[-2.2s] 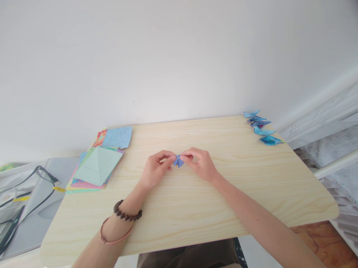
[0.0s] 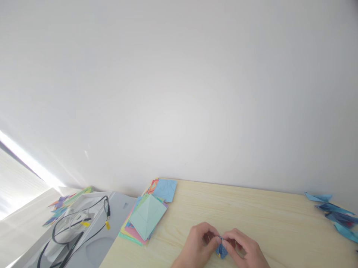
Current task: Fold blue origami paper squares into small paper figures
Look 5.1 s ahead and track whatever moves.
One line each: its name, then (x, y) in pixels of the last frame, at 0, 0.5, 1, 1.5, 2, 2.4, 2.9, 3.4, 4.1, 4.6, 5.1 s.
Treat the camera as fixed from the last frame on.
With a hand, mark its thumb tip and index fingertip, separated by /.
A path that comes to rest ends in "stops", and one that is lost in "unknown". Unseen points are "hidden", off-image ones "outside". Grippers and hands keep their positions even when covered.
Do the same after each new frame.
blue patterned origami figure: (222, 249) (222, 246) (223, 249) (222, 240) (224, 241) (224, 243) (224, 243) (224, 245) (224, 245) (224, 245) (220, 224)
left hand: (219, 239)/(220, 240) (220, 237)/(221, 241) (222, 238)/(222, 242) (218, 233)/(219, 230) (222, 241)/(222, 237) (221, 240)/(221, 237) (220, 239)/(220, 236) (220, 239)/(222, 239) (222, 242)/(222, 239) (222, 241)/(222, 238) (209, 221)/(208, 219)

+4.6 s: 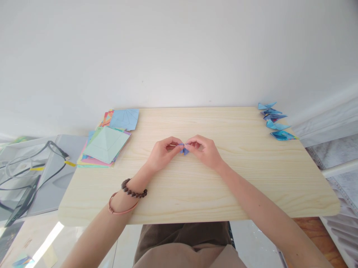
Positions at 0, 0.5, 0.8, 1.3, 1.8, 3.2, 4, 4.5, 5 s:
blue patterned origami figure: (185, 150) (182, 136) (182, 137) (182, 141) (181, 140) (182, 142) (184, 142) (183, 143) (182, 145)
left hand: (183, 147)/(183, 146) (171, 135)/(171, 135) (171, 136)/(170, 135) (180, 148)/(178, 138) (179, 144)/(175, 137) (182, 145)/(178, 143) (174, 136)/(180, 137) (181, 147)/(182, 142) (181, 146)/(181, 143)
right hand: (188, 146)/(187, 146) (196, 138)/(195, 137) (197, 137)/(197, 136) (195, 142)/(194, 140) (195, 141)/(196, 139) (189, 147)/(190, 142) (195, 139)/(194, 135) (193, 139)/(190, 141) (190, 146)/(187, 145)

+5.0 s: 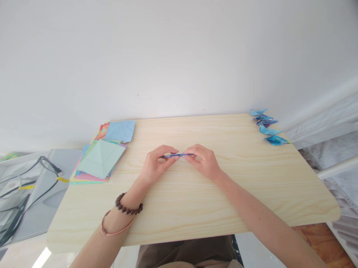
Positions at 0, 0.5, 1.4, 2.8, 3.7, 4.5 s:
left hand: (178, 158)/(178, 154) (177, 158)/(178, 158) (175, 162)/(176, 161) (179, 158)/(179, 158) (178, 164)/(178, 162) (172, 159)/(177, 157)

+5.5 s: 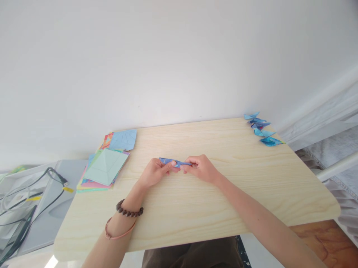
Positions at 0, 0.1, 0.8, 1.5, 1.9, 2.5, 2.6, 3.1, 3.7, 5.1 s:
left hand: (176, 164)/(179, 168) (175, 162)/(180, 168) (172, 157)/(175, 158) (172, 165)/(176, 155) (167, 165)/(174, 161) (172, 170)/(177, 167) (172, 170)/(178, 167) (172, 166)/(175, 166) (172, 168)/(174, 167) (163, 163)/(166, 164)
right hand: (183, 168)/(184, 171) (182, 168)/(184, 171) (184, 162)/(179, 161) (186, 162)/(181, 161) (187, 164)/(186, 164) (187, 164)/(185, 165) (187, 163)/(185, 164) (185, 163)/(182, 166) (181, 164)/(178, 165) (185, 159)/(182, 160)

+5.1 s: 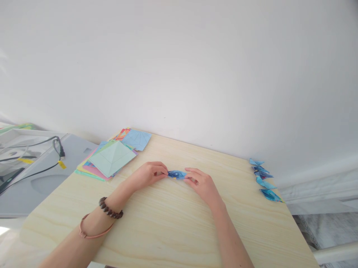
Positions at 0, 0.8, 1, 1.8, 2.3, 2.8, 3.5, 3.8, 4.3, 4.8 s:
left hand: (167, 175)/(169, 177) (170, 178)/(174, 173) (170, 177)/(175, 175) (170, 179)/(173, 179) (171, 180)/(175, 176) (170, 178)/(173, 173) (166, 171)/(168, 171) (165, 170)/(168, 169) (166, 171)/(169, 168) (171, 177)/(175, 177)
right hand: (188, 179)/(184, 179) (185, 179)/(181, 176) (185, 180)/(179, 175) (182, 182)/(178, 178) (181, 182)/(179, 175) (184, 180)/(181, 175) (190, 176)/(186, 175) (191, 175)/(186, 174) (191, 176)/(187, 171) (184, 179)/(179, 178)

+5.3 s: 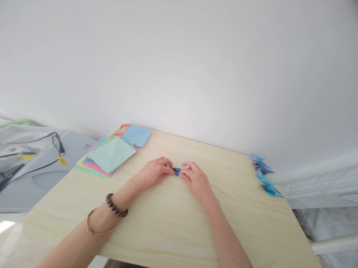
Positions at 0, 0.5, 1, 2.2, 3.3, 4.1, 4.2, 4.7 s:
blue patterned origami figure: (176, 171) (177, 174) (177, 176) (177, 175) (180, 169) (180, 171) (180, 171) (180, 164)
left hand: (171, 172)/(175, 175) (173, 172)/(174, 173) (172, 176)/(175, 176) (173, 177)/(175, 177) (169, 166)/(171, 168) (170, 167)/(171, 170) (170, 166)/(171, 169) (169, 164)/(168, 161)
right hand: (184, 175)/(180, 176) (184, 174)/(181, 174) (184, 177)/(180, 178) (183, 177)/(178, 175) (193, 167)/(189, 175) (192, 167)/(190, 166) (193, 167)/(191, 165) (193, 170)/(191, 168)

